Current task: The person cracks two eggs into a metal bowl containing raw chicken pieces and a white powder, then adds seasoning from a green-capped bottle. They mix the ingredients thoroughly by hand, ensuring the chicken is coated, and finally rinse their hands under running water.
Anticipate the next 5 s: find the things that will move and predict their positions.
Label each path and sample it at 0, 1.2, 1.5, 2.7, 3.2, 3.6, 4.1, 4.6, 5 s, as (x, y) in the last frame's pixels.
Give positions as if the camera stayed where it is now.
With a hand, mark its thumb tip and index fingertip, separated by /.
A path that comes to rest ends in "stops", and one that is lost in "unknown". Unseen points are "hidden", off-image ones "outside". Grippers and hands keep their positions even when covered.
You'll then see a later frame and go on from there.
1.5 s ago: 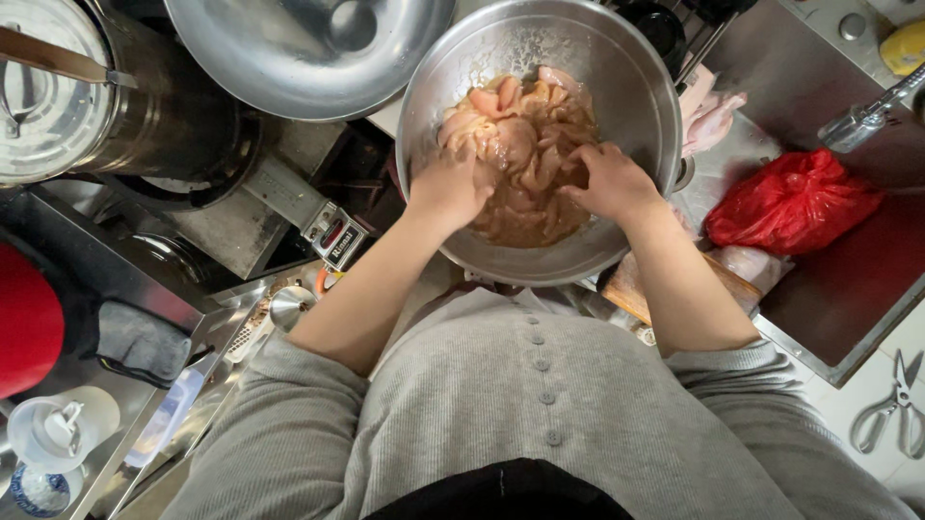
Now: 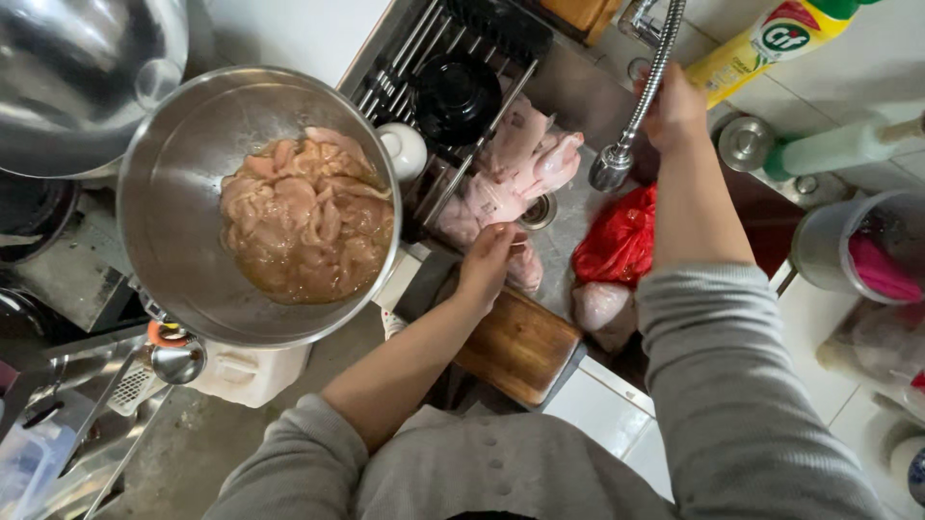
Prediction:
left hand: (511, 226)/(519, 229) (554, 214)/(562, 227) (553, 211)/(568, 214) (612, 201)/(617, 216) (781, 167)/(821, 189) (776, 154)/(826, 170) (662, 237)/(649, 239) (612, 276)/(642, 279) (654, 297)/(643, 273)
right hand: (664, 59)/(652, 68) (549, 241)/(550, 235) (555, 220)/(552, 219) unknown

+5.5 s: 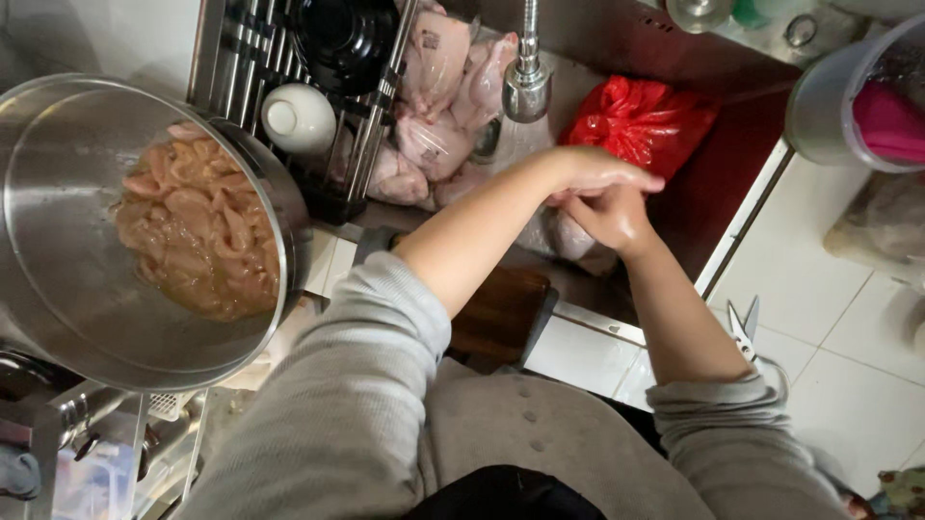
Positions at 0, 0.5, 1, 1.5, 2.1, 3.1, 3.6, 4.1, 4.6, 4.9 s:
left hand: (642, 191)/(609, 206) (577, 200)/(573, 190) (518, 111)/(512, 107) (538, 119)/(536, 133) (464, 72)/(506, 78) (489, 76)/(498, 84) (541, 104)/(542, 107) (547, 129)/(545, 119) (516, 76)/(538, 98) (525, 72)/(537, 86)
right hand: (575, 187)/(573, 182) (575, 137)/(551, 155) (513, 97)/(506, 106) (548, 124)/(537, 132) (554, 7)/(516, 27) (643, 90)/(607, 89) (659, 83)/(617, 82) (629, 84)/(610, 68) (525, 103)/(521, 90) (526, 102)/(519, 96)

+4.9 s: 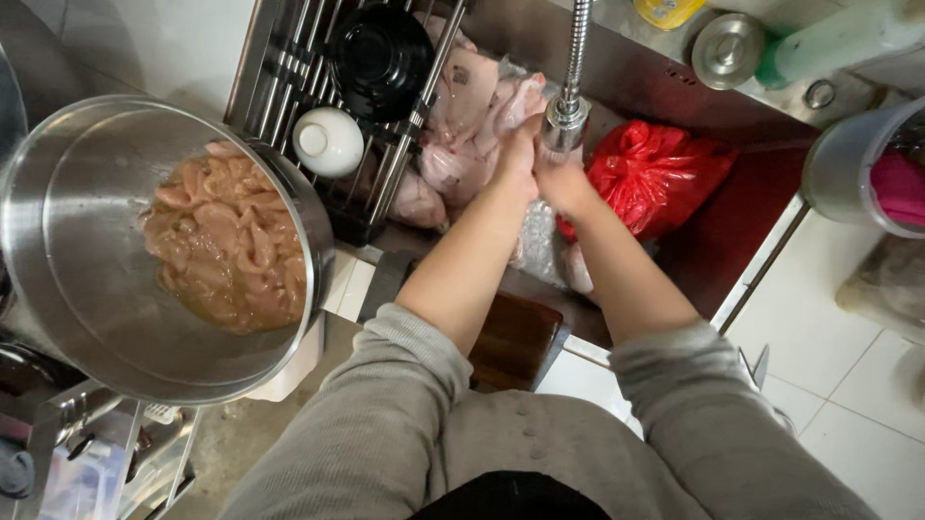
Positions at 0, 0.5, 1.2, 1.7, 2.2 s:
left hand: (535, 120)/(546, 133) (562, 141)/(555, 141) (521, 116)/(531, 132) (561, 159)/(558, 150) (521, 148)/(520, 161)
right hand: (534, 149)/(528, 142) (599, 227)/(601, 217) (513, 157)/(513, 147) (583, 227)/(583, 231) (538, 176)/(536, 170)

